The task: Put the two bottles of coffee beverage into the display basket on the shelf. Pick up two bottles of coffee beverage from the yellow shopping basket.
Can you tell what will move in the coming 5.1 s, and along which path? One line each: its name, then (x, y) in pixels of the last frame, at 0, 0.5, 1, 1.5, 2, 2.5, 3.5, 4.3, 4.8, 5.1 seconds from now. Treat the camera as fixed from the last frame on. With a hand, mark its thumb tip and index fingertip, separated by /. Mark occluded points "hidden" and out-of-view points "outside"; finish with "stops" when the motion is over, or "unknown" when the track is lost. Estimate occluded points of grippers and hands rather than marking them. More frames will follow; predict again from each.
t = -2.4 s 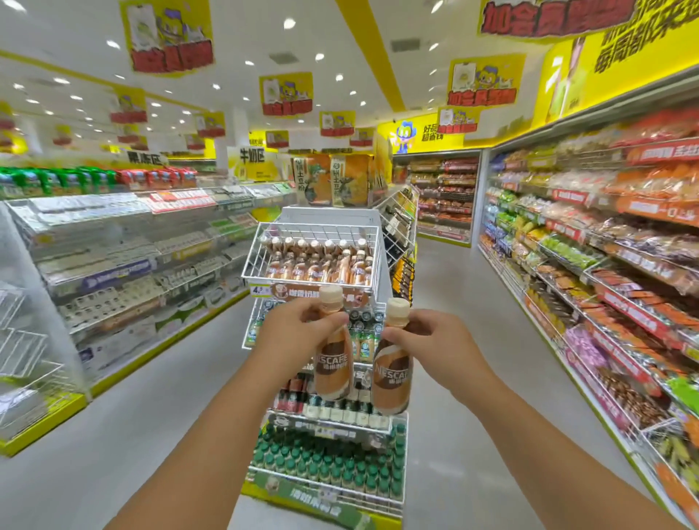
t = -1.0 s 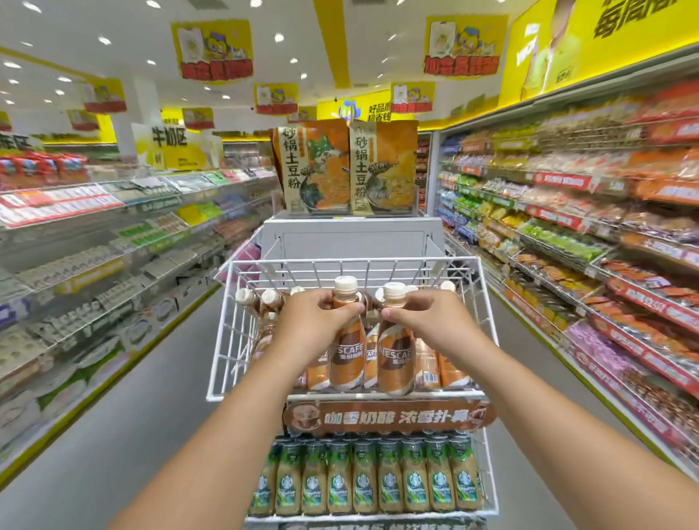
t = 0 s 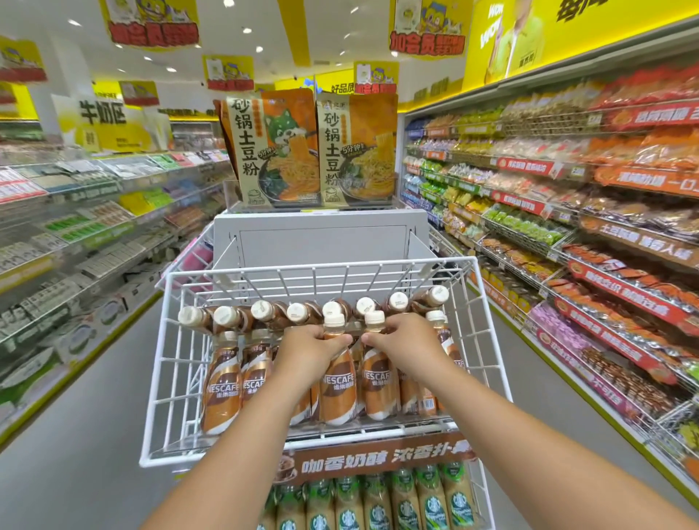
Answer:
left hand: (353, 331)/(336, 342) (353, 333)/(331, 336) (352, 336)/(339, 348) (336, 366)/(324, 326) (342, 389)/(320, 342) outside/(349, 443) unknown
right hand: (361, 333)/(378, 334) (363, 335)/(385, 342) (364, 336)/(381, 333) (361, 364)/(375, 322) (364, 390)/(382, 340) outside/(440, 430) unknown

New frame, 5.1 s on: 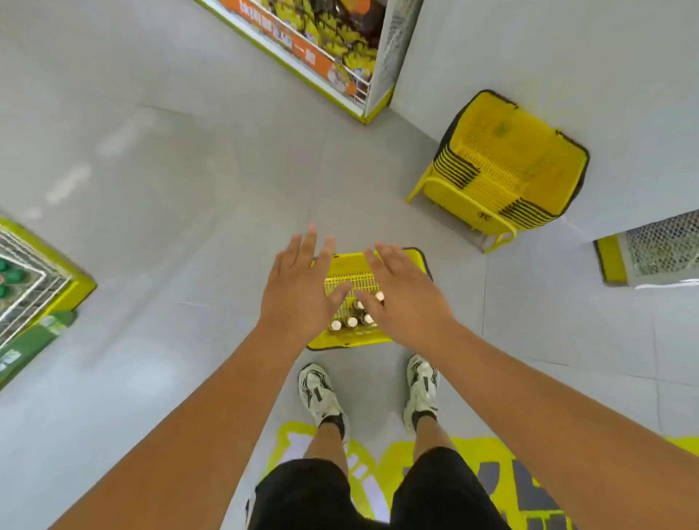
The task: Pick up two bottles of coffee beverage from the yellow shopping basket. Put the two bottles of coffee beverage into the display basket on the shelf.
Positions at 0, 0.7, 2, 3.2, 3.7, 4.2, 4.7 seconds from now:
Nescafe coffee bottle: (336, 326) (336, 326) (333, 318) outside hidden hidden hidden
Nescafe coffee bottle: (352, 322) (352, 322) (356, 312) outside hidden hidden hidden
left hand: (351, 279)/(327, 240) (344, 331)/(328, 306) (340, 320)/(334, 312) outside unknown
right hand: (358, 287)/(371, 247) (360, 326)/(360, 301) (358, 318)/(354, 308) outside unknown

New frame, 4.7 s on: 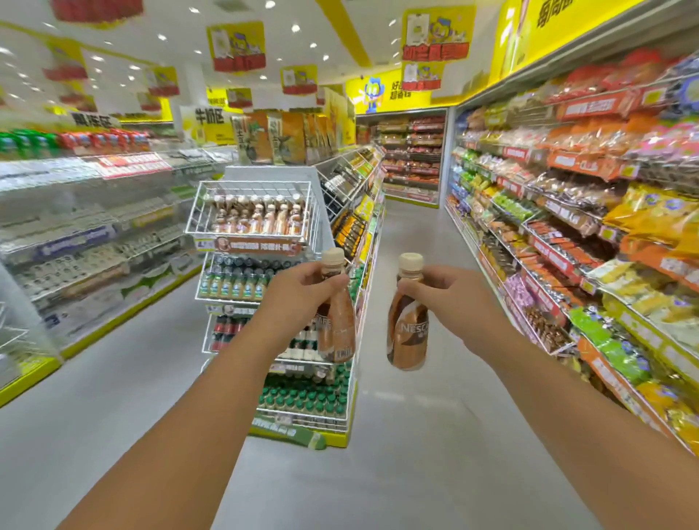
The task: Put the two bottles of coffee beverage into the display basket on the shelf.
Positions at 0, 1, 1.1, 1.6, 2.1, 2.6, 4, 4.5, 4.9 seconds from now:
Nescafe coffee bottle: (335, 310) (185, 228) (192, 222) (212, 207) (223, 213) (232, 224) stops
Nescafe coffee bottle: (408, 316) (223, 234) (224, 228) (239, 212) (235, 212) (242, 222) stops
left hand: (338, 274)/(338, 269) (190, 207)/(191, 210) (196, 204)/(196, 208) (216, 193)/(214, 197) (229, 201)/(225, 201) (236, 208)/(233, 210) (234, 220)/(233, 209) (229, 225)/(227, 210) (206, 228)/(210, 213)
right hand: (395, 282)/(392, 279) (214, 211)/(217, 218) (217, 209)/(219, 216) (233, 197)/(236, 202) (231, 198)/(234, 202) (238, 206)/(243, 209) (240, 223)/(253, 213) (232, 222)/(245, 211) (208, 228)/(225, 215)

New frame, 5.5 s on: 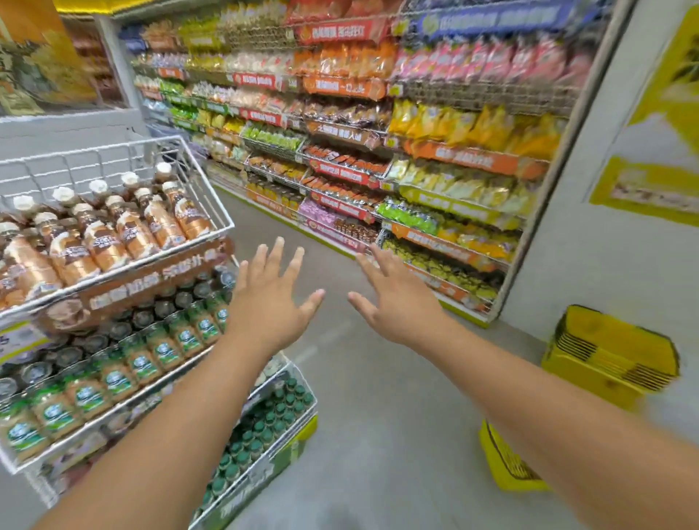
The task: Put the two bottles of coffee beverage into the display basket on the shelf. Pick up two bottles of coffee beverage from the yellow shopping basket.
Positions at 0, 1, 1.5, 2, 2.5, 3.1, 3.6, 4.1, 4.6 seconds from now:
Nescafe coffee bottle: hidden (533, 456) (533, 456) (533, 456) (533, 456) (533, 456) (533, 452) (545, 426) (579, 322)
Nescafe coffee bottle: hidden (545, 448) (545, 448) (545, 448) (545, 448) (545, 448) (544, 447) (559, 419) (604, 323)
left hand: (321, 285)/(297, 242) outside (683, 322)/(655, 301) (603, 364)/(579, 351) (566, 429)/(547, 414) (546, 450)/(528, 434) (539, 454)/(535, 450) (551, 427)/(543, 419) (588, 324)/(579, 314)
right hand: (349, 290)/(360, 248) outside outside (619, 363)/(610, 356) (577, 429)/(568, 415) (549, 446)/(543, 430) (549, 448)/(542, 444) (559, 419)/(555, 416) (601, 327)/(601, 319)

